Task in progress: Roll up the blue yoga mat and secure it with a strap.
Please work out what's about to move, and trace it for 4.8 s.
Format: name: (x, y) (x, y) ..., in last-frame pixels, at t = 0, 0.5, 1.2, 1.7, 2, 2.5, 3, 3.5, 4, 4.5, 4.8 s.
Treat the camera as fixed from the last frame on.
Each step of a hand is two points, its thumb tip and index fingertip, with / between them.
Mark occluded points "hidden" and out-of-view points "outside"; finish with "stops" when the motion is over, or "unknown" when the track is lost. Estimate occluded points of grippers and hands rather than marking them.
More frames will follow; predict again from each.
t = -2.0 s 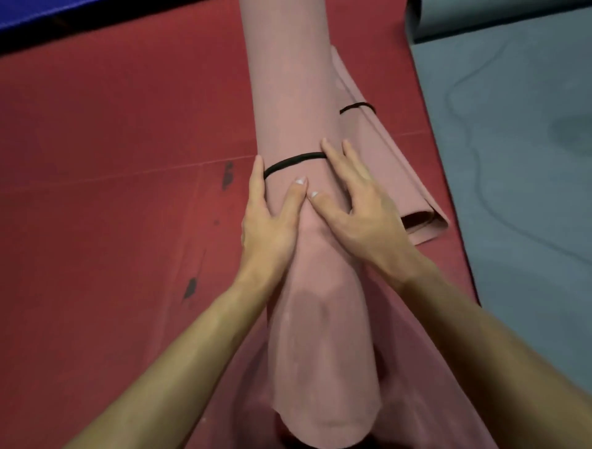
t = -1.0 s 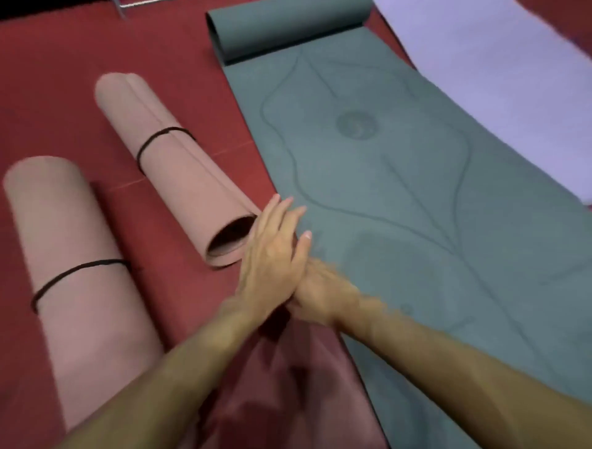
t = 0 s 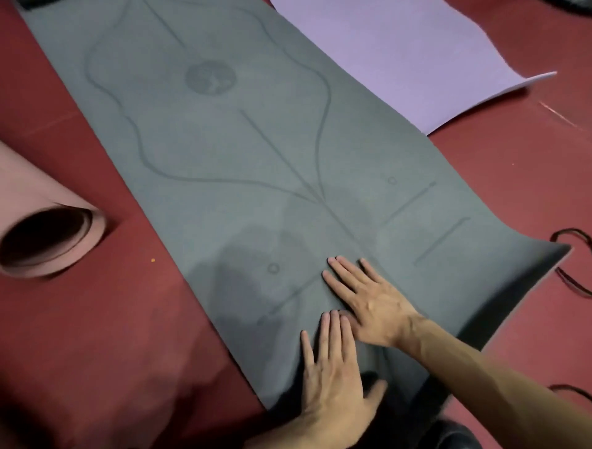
blue-gray yoga mat: (250, 148) (250, 148) (250, 148) (250, 148) (294, 180) (277, 211) (267, 243) (272, 252) stops
left hand: (393, 389)/(349, 318) (299, 305)/(273, 273) (305, 321)/(279, 294) (449, 437)/(382, 373) (381, 400)/(400, 361) outside outside outside/(295, 447) (327, 446)/(310, 401) (327, 444)/(312, 404) outside/(321, 436)
right hand: (343, 315)/(332, 277) (340, 306)/(333, 273) (340, 306)/(332, 273) (356, 322)/(346, 284) (423, 365)/(381, 327) outside/(354, 412) outside/(348, 439) outside/(353, 417) (351, 437)/(341, 372) outside/(360, 419) (375, 437)/(353, 412)

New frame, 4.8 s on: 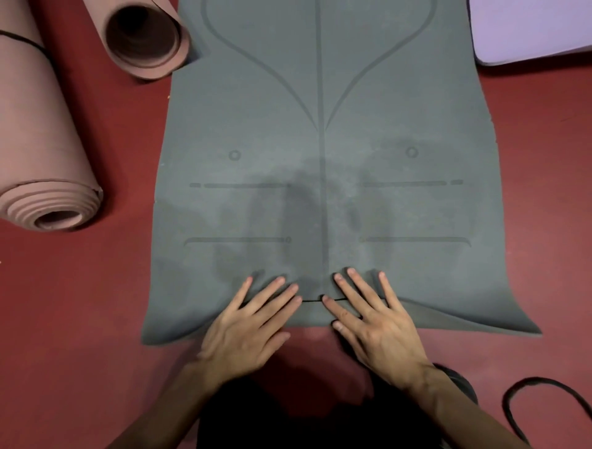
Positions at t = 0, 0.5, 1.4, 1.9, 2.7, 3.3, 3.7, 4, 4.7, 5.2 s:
left hand: (284, 325)/(294, 291) (289, 297)/(298, 268) (252, 277)/(258, 248) (226, 280)/(225, 249) (234, 286)/(222, 252) (221, 256)/(224, 237) (215, 248)/(212, 254) (210, 256)/(210, 259) (214, 251)/(205, 275) (217, 221)/(207, 189)
right hand: (338, 315)/(329, 291) (357, 313)/(361, 287) (388, 311)/(399, 278) (392, 304)/(401, 269) (399, 275)/(400, 256) (395, 263)/(407, 233) (395, 261)/(404, 249) (399, 265)/(414, 267) (402, 252)/(414, 263) (402, 241)/(432, 208)

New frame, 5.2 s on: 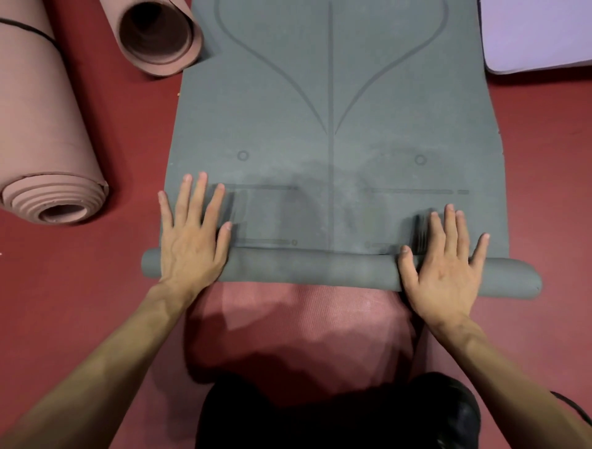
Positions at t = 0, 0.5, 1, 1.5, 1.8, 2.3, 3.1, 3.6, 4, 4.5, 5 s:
blue-gray yoga mat: (331, 148) (332, 142) (332, 136) (332, 135) (332, 132) (331, 130) (333, 118) (336, 85) (333, 68) (333, 69) (340, 96)
left hand: (224, 221)/(216, 188) (259, 258)/(272, 229) (260, 227)/(259, 204) (310, 236)/(298, 203) (310, 230)/(301, 198) (329, 250)/(314, 215) (327, 206)/(315, 166) (313, 186)/(308, 168) (287, 185)/(274, 159) (293, 176)/(283, 159) (309, 201)/(295, 186)
right hand: (409, 247)/(440, 216) (404, 226)/(441, 197) (410, 214)/(421, 196) (367, 224)/(393, 188) (334, 237)/(347, 205) (321, 250)/(328, 207) (346, 217)/(365, 184) (361, 183)/(390, 163) (367, 167)/(396, 150) (356, 208)/(368, 171) (373, 240)/(383, 215)

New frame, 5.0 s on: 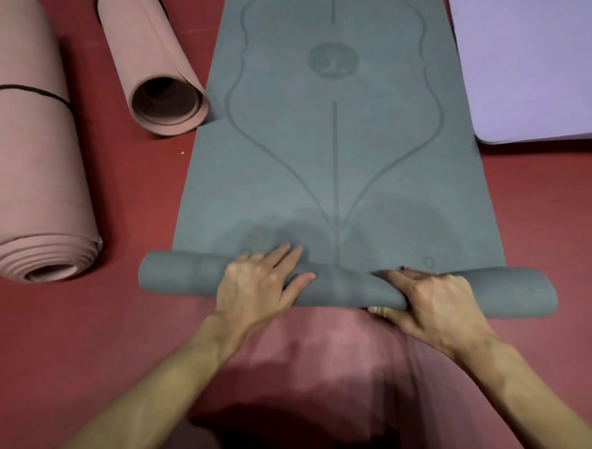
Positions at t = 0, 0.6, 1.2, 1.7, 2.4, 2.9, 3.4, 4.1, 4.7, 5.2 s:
blue-gray yoga mat: (337, 167) (340, 166) (344, 157) (342, 148) (342, 133) (345, 133) (344, 147) (344, 140) (345, 131) (346, 108)
left hand: (305, 266)/(291, 247) (305, 275)/(295, 254) (282, 240)/(279, 222) (288, 230)/(282, 215) (313, 246)/(292, 213) (296, 228)/(284, 214) (296, 237)/(289, 240) (307, 227)/(296, 212) (310, 206)/(304, 192) (303, 203)/(289, 185)
right hand: (370, 308)/(379, 279) (371, 275)/(394, 249) (346, 255)/(364, 242) (342, 244)/(358, 224) (334, 238)/(357, 214) (327, 261)/(349, 236) (334, 266)/(351, 225) (369, 232)/(389, 217) (359, 238)/(378, 206) (354, 218)/(374, 189)

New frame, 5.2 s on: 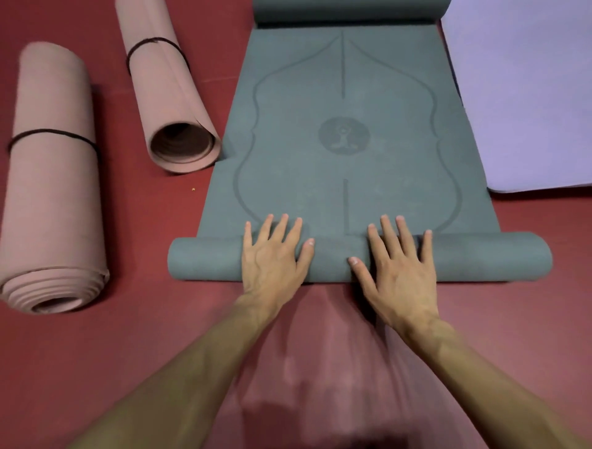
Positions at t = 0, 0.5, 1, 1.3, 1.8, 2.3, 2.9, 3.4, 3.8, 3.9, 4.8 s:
blue-gray yoga mat: (347, 153) (336, 149) (331, 125) (343, 134) (352, 126) (340, 114) (349, 115) (350, 118) (349, 119) (348, 118) (349, 101)
left hand: (305, 242)/(292, 222) (297, 235)/(291, 221) (298, 236)/(291, 231) (298, 234)/(292, 227) (300, 208)/(292, 192) (281, 185)/(276, 182) (288, 182)/(285, 186) (294, 183)/(279, 200) (294, 187)/(286, 173) (295, 183)/(287, 166) (323, 165)/(312, 162)
right hand: (355, 258)/(376, 229) (347, 252)/(370, 230) (345, 249)/(369, 234) (343, 242)/(365, 230) (342, 212)/(357, 218) (333, 193)/(351, 210) (386, 191)/(412, 214) (383, 190)/(405, 213) (387, 193)/(399, 201) (373, 200)/(387, 192) (354, 180)/(377, 161)

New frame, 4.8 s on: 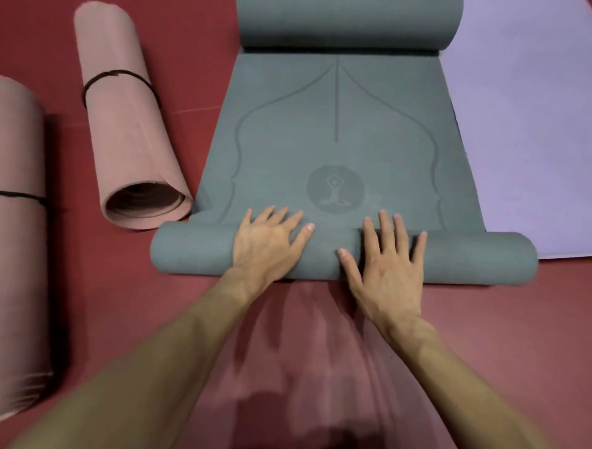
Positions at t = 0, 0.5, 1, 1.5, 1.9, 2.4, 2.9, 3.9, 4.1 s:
blue-gray yoga mat: (338, 157) (338, 155) (339, 164) (339, 221) (339, 207) (339, 198) (347, 237) (349, 210) (349, 204)
left hand: (309, 230)/(297, 218) (306, 277)/(295, 221) (313, 300)/(300, 249) (328, 362)/(303, 297) (329, 308)/(310, 279) (309, 293)/(295, 278) (318, 333)/(300, 328) (339, 354)/(331, 272) (324, 356)/(307, 269)
right hand: (343, 251)/(370, 224) (330, 263)/(359, 222) (352, 302)/(367, 252) (353, 388)/(359, 313) (343, 374)/(361, 300) (340, 359)/(362, 285) (370, 422)/(364, 348) (354, 371)/(366, 289) (351, 356)/(363, 283)

